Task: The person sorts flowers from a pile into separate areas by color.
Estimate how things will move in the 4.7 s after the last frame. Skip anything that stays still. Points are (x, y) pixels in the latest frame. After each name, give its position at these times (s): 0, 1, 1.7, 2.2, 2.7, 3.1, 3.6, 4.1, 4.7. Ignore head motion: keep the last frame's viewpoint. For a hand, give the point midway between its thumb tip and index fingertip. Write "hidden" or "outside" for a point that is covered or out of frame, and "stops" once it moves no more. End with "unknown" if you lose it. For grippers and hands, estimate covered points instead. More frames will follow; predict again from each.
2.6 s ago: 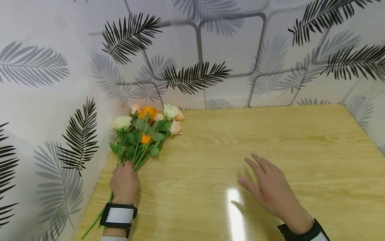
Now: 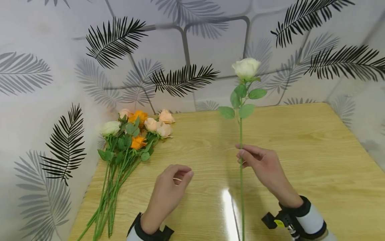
white rose: (241, 131) (330, 141) (334, 148) stops
long-stemmed orange rose: (130, 141) (130, 141) (129, 141) (130, 142) (127, 139) (120, 133) (153, 132) (202, 135) (213, 142)
left hand: (194, 168) (136, 170) (126, 171) (126, 173) (121, 171) (125, 163) (159, 160) (200, 169) (212, 172)
right hand: (236, 146) (327, 153) (334, 161) unknown

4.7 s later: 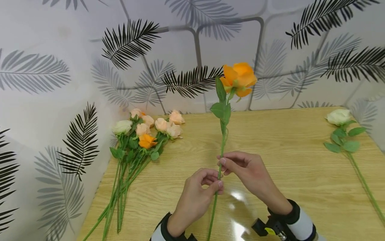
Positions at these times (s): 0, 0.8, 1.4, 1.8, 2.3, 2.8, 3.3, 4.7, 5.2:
long-stemmed orange rose: (223, 144) (280, 148) (285, 158) (279, 160) stops
pale pink rose: (155, 151) (155, 151) (155, 151) (155, 151) (155, 151) (153, 151) (146, 145) (131, 128) (162, 135)
left hand: (221, 175) (168, 162) (149, 165) (147, 166) (146, 166) (144, 167) (138, 163) (143, 143) (176, 151)
right hand: (219, 157) (271, 151) (278, 164) (275, 166) (277, 166) (279, 167) (280, 164) (257, 159) (223, 168)

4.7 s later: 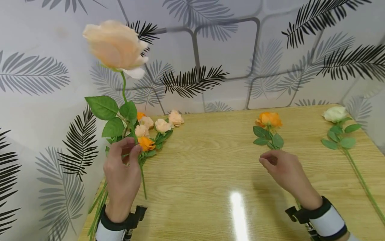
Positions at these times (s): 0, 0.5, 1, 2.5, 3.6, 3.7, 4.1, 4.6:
pale pink rose: (131, 127) (162, 133) (187, 144) (222, 154) (223, 161) stops
short-stemmed orange rose: (142, 153) (142, 153) (142, 153) (142, 153) (142, 153) (142, 153) (135, 157) (130, 154)
left hand: (143, 142) (176, 150) (196, 156) (137, 166) (134, 166) stops
right hand: (255, 156) (222, 166) (200, 175) (221, 169) (222, 174) stops

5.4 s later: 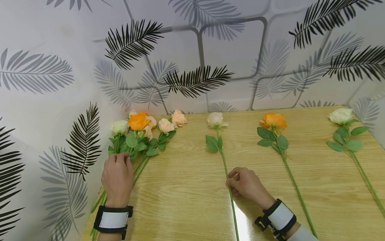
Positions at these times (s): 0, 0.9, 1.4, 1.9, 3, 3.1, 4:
short-stemmed orange rose: (131, 143) (148, 137) (184, 147) (211, 154) (237, 150) (244, 149) (289, 150)
left hand: (135, 154) (152, 148) (186, 157) (210, 165) (172, 161) (165, 162) (142, 168)
right hand: (226, 175) (217, 171) (211, 172) (211, 174) (234, 165) (239, 163) (282, 159)

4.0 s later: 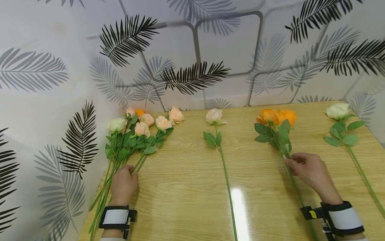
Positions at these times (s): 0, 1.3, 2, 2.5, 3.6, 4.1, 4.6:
short-stemmed orange rose: (285, 146) (287, 154) stops
leafy peach rose: (148, 145) (147, 143) (143, 140) (142, 135) (184, 144) (201, 146) (215, 149)
left hand: (140, 166) (137, 165) (137, 159) (139, 154) (185, 158) (201, 160) (213, 164)
right hand: (279, 155) (283, 164) (283, 165) (286, 163) (252, 157) (232, 159) (218, 158)

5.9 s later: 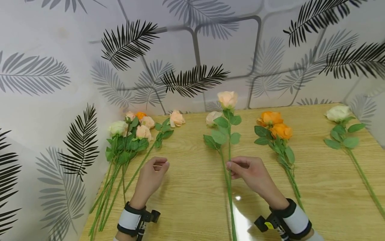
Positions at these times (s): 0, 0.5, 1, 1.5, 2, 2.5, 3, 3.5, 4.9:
leafy peach rose: (230, 153) (233, 154) (235, 158) (235, 162) (236, 164) stops
peach rose: (153, 145) (153, 145) (153, 144) (153, 145) (154, 145) (153, 143) (154, 143) (163, 141) (212, 146)
left hand: (172, 159) (147, 160) (144, 162) (147, 164) (149, 164) (152, 165) (156, 164) (169, 166) (212, 181)
right hand: (225, 160) (228, 161) (230, 163) (232, 165) (232, 168) (233, 172) (234, 172) (229, 165) (212, 165)

